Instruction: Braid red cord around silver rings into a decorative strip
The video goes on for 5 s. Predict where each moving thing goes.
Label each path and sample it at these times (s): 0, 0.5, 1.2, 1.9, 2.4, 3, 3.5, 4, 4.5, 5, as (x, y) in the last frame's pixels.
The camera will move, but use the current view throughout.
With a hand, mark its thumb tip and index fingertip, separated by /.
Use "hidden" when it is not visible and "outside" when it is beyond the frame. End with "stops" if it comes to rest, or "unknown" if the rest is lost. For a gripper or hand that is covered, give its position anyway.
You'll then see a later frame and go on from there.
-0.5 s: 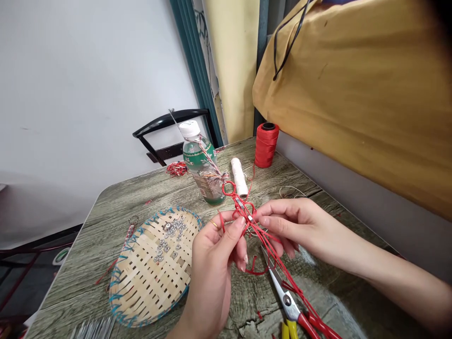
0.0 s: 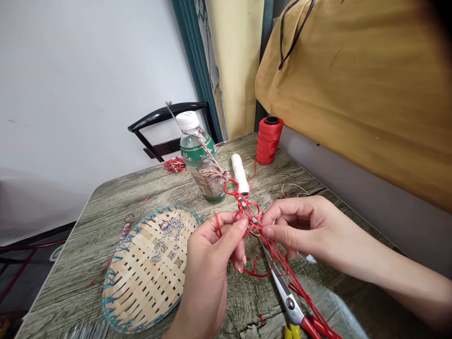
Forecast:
red cord braid with silver rings: (250, 216) (252, 218) (254, 218) (255, 219) (253, 218) hidden hidden (256, 237) (248, 218) (244, 218)
left hand: (245, 216)/(249, 221) (248, 214)/(252, 225) (256, 214)/(252, 219) (258, 218)/(253, 229) (239, 213)/(249, 228) unknown
right hand: (260, 234)/(266, 241) (265, 229)/(264, 244) (267, 231)/(266, 241) (270, 227)/(276, 236) (287, 228)/(290, 240) (311, 296)/(275, 231) unknown

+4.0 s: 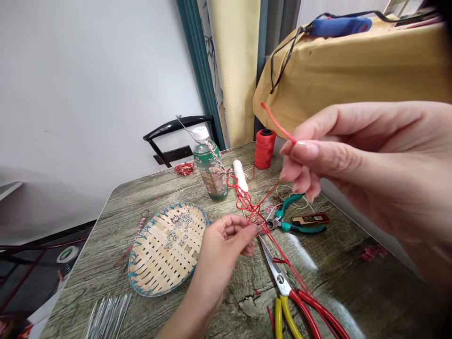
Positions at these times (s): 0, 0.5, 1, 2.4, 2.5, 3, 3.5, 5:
left hand: (257, 223)/(254, 226) (230, 205)/(236, 209) (238, 209)/(241, 206) (236, 207)/(234, 209) (247, 201)/(249, 212) (255, 210)/(251, 205) (252, 213)/(246, 203) (234, 198)/(237, 209)
right hand: (297, 141)/(289, 156) (261, 204)/(258, 209) (251, 204)/(253, 210) (260, 209)/(260, 218) (261, 210)/(260, 219) (261, 210)/(262, 222) (260, 211)/(258, 220) (269, 198)/(266, 207)

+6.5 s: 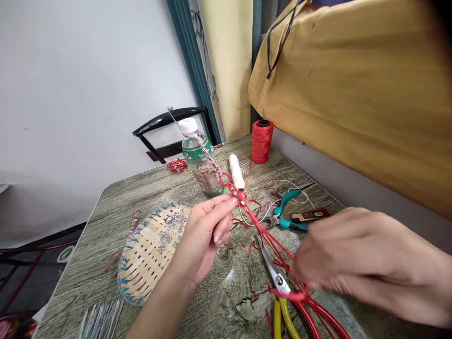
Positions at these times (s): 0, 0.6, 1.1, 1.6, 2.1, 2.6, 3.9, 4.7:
left hand: (238, 200)/(238, 211) (237, 199)/(240, 210) (238, 198)/(241, 212) (237, 199)/(240, 211) (237, 199)/(238, 213) (237, 198)/(238, 212) (236, 200)/(237, 211) (232, 215)/(234, 217)
right hand: (306, 276)/(297, 283) (280, 193)/(278, 190) (251, 204)/(251, 209) (241, 196)/(242, 198) (248, 197)/(245, 203) (246, 197)/(236, 196) (286, 158)/(283, 162) (250, 204)/(245, 204)

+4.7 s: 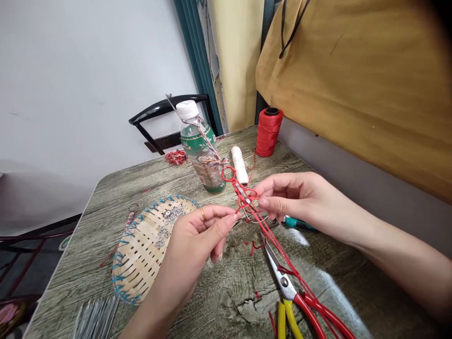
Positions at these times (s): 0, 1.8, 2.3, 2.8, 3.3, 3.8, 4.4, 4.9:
right hand: (258, 202)/(252, 201) (261, 197)/(266, 211) (254, 200)/(242, 198) (257, 190)/(258, 199) (261, 183)/(264, 192) (271, 203)/(277, 208) (276, 202)/(282, 208) (281, 201)/(288, 209)

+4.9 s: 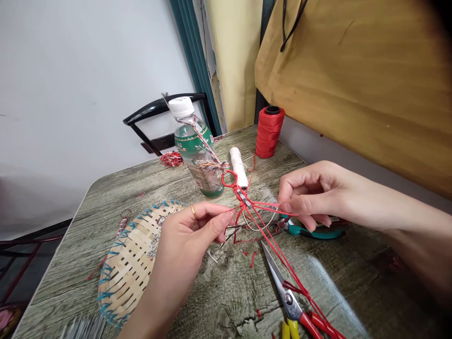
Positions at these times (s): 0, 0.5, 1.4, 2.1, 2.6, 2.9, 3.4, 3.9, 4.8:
left hand: (231, 214)/(234, 216) (224, 212)/(227, 213) (240, 212)/(236, 210) (230, 210)/(230, 214) (236, 216)/(244, 213) (238, 219)/(244, 223) (240, 217)/(238, 220) (237, 213)/(233, 210) (233, 207)/(235, 217)
right hand: (285, 212)/(293, 221) (285, 205)/(294, 216) (265, 203)/(252, 190) (256, 195)/(256, 201) (260, 211)/(253, 218) (258, 204)/(261, 219) (259, 209)/(265, 222) (256, 202)/(258, 212) (256, 191)/(266, 204)

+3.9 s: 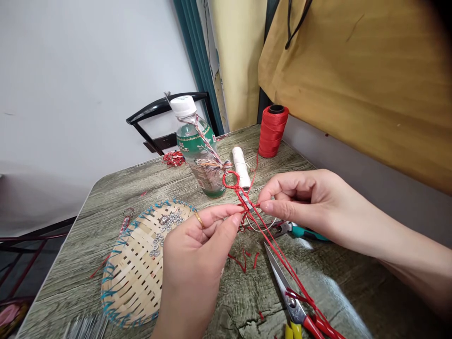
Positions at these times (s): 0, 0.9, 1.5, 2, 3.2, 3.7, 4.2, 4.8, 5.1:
red cord braid with silver rings: (249, 204) (248, 203) (250, 202) (250, 204) (247, 208) (241, 210) (242, 209) (244, 214) (245, 214)
left hand: (241, 214)/(237, 211) (236, 207)/(239, 217) (232, 209)/(230, 221) (249, 220)/(249, 233) (240, 194)/(254, 200) (230, 189)/(247, 196) (231, 195)/(242, 197) (247, 221)/(251, 208) (250, 221)/(244, 210)
right hand: (261, 203)/(263, 213) (260, 191)/(271, 205) (264, 188)/(277, 201) (250, 207)/(255, 216) (270, 235)/(273, 245) unknown

